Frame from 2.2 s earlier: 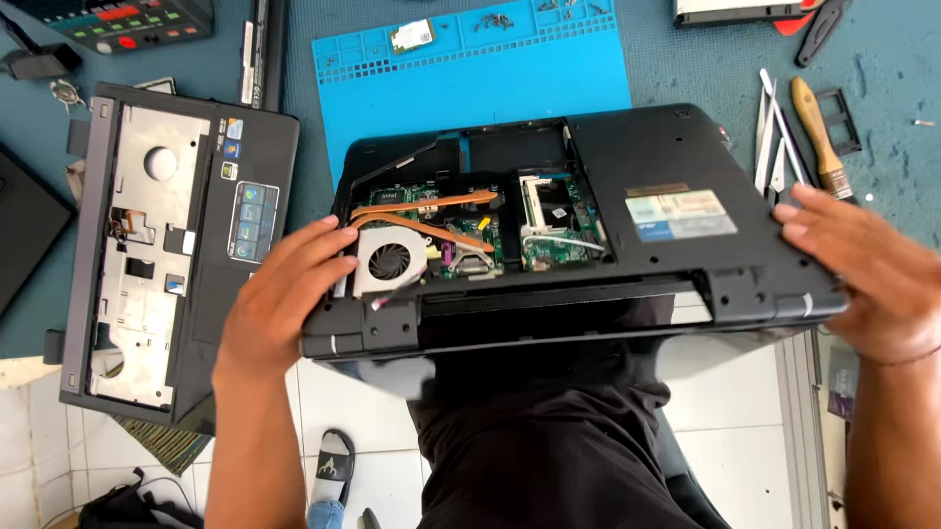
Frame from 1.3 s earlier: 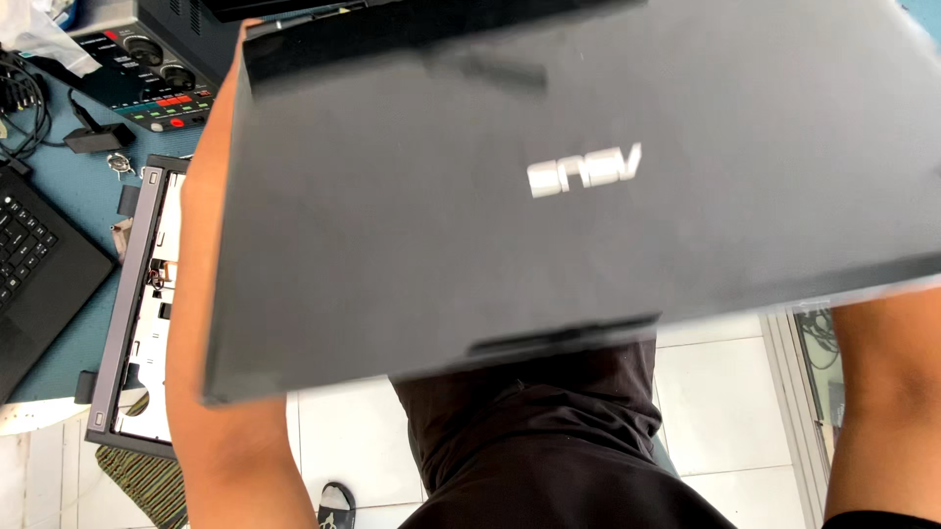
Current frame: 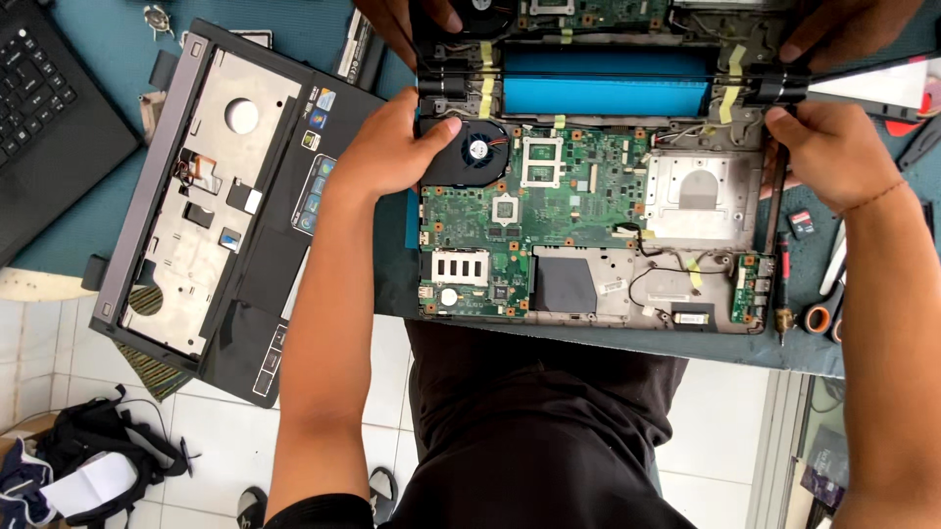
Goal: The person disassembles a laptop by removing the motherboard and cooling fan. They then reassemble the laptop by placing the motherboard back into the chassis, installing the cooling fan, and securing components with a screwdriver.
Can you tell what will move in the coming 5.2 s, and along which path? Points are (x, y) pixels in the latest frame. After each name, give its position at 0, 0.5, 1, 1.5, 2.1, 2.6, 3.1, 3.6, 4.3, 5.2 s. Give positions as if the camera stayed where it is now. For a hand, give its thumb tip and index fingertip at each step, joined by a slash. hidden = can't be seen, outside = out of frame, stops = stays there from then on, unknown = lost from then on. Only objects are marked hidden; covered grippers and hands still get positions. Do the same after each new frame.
black ASUS laptop chassis: (595, 206) (605, 220) (614, 228) (620, 236) (611, 233) (593, 222) stops
left hand: (456, 127)/(424, 97) (458, 171)/(428, 125) (441, 202)/(448, 141) (445, 208)/(458, 139) (439, 200)/(451, 143) (436, 233)/(440, 167) (484, 336)/(473, 230) (472, 332)/(480, 230) (504, 307)/(493, 303) (475, 332)/(464, 344)
right hand: (773, 114)/(781, 162) (775, 128)/(804, 170) (774, 144)/(801, 168) (794, 144)/(784, 207) (785, 152)/(805, 174) (633, 281)/(655, 248) (610, 248)/(641, 224) (624, 238)/(647, 231) (628, 242)/(648, 232) (636, 231)/(651, 227)

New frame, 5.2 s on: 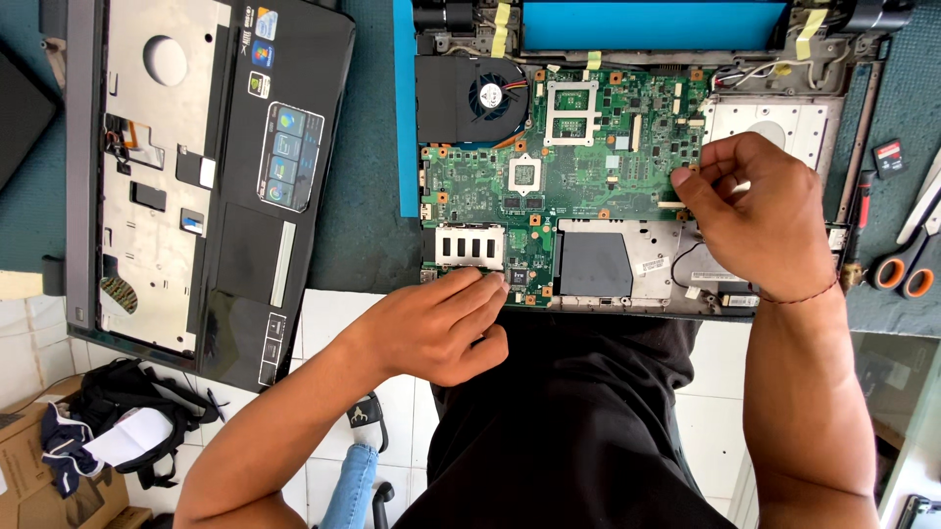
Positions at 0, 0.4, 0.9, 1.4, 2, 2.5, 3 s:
green motherboard: (559, 176) (559, 178) (557, 177) (556, 174) (564, 176) (564, 151) (549, 120)
left hand: (496, 325)/(484, 338) (493, 328)/(476, 342) (490, 350)/(482, 358) (484, 360)/(476, 361) (468, 328)/(449, 337) (449, 228)/(412, 159) (476, 180)/(468, 64)
right hand: (684, 178)/(703, 173) (686, 183)/(705, 189) (651, 236)/(695, 181) (559, 264)/(551, 244) (559, 223)/(554, 233) (597, 171)/(586, 174) (660, 117)/(603, 121)

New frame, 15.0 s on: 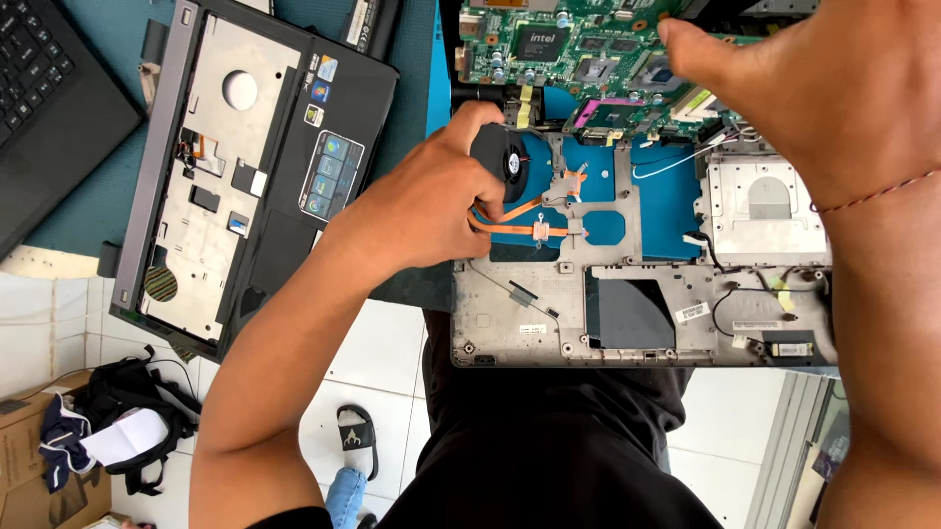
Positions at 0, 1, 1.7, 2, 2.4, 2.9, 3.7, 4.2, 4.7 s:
green motherboard: hidden hidden hidden (559, 87) (556, 83) (546, 74) (574, 74) (596, 75) (573, 76)
cooling fan with copper heat pipes: (493, 165) (428, 229) (544, 299) (546, 282) (553, 277) (564, 286) (611, 268) outside outside
left hand: (480, 250)/(488, 239) (441, 305)/(432, 303) (538, 357)/(539, 353) (534, 346)/(560, 280) (534, 340)/(557, 279) (458, 77)/(417, 14) (461, 62)/(410, 66) (492, 77)/(441, 79) (465, 98)/(429, 64)

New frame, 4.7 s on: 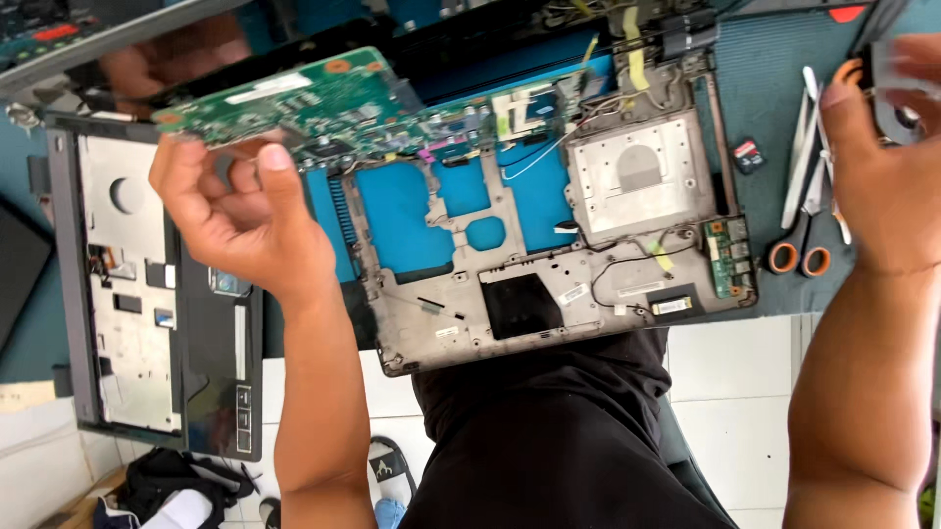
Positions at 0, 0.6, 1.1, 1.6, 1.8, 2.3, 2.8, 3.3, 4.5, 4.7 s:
green motherboard: (368, 121) (432, 223) (466, 247) (467, 245) (465, 245) (470, 241) stops
cooling fan with copper heat pipes: (900, 96) (823, 133) (823, 133) (823, 133) (823, 133) hidden hidden hidden hidden hidden
left hand: (265, 173)/(205, 158) (308, 286)/(285, 288) (349, 334)/(370, 352) (367, 343)/(369, 325) (370, 370)/(370, 327) (410, 381)/(379, 333) (406, 381)/(382, 340) (397, 380)/(374, 349) (457, 404)/(423, 321) (464, 382)/(427, 273)
right hand: (845, 94)/(895, 54) (595, 172)/(601, 165) (613, 216)/(597, 212) (607, 224)/(579, 220) (603, 227)/(577, 219) (593, 241)/(597, 196) (593, 227)/(603, 189) (576, 240)/(595, 193) (549, 233)/(585, 180) (558, 211)/(582, 166)

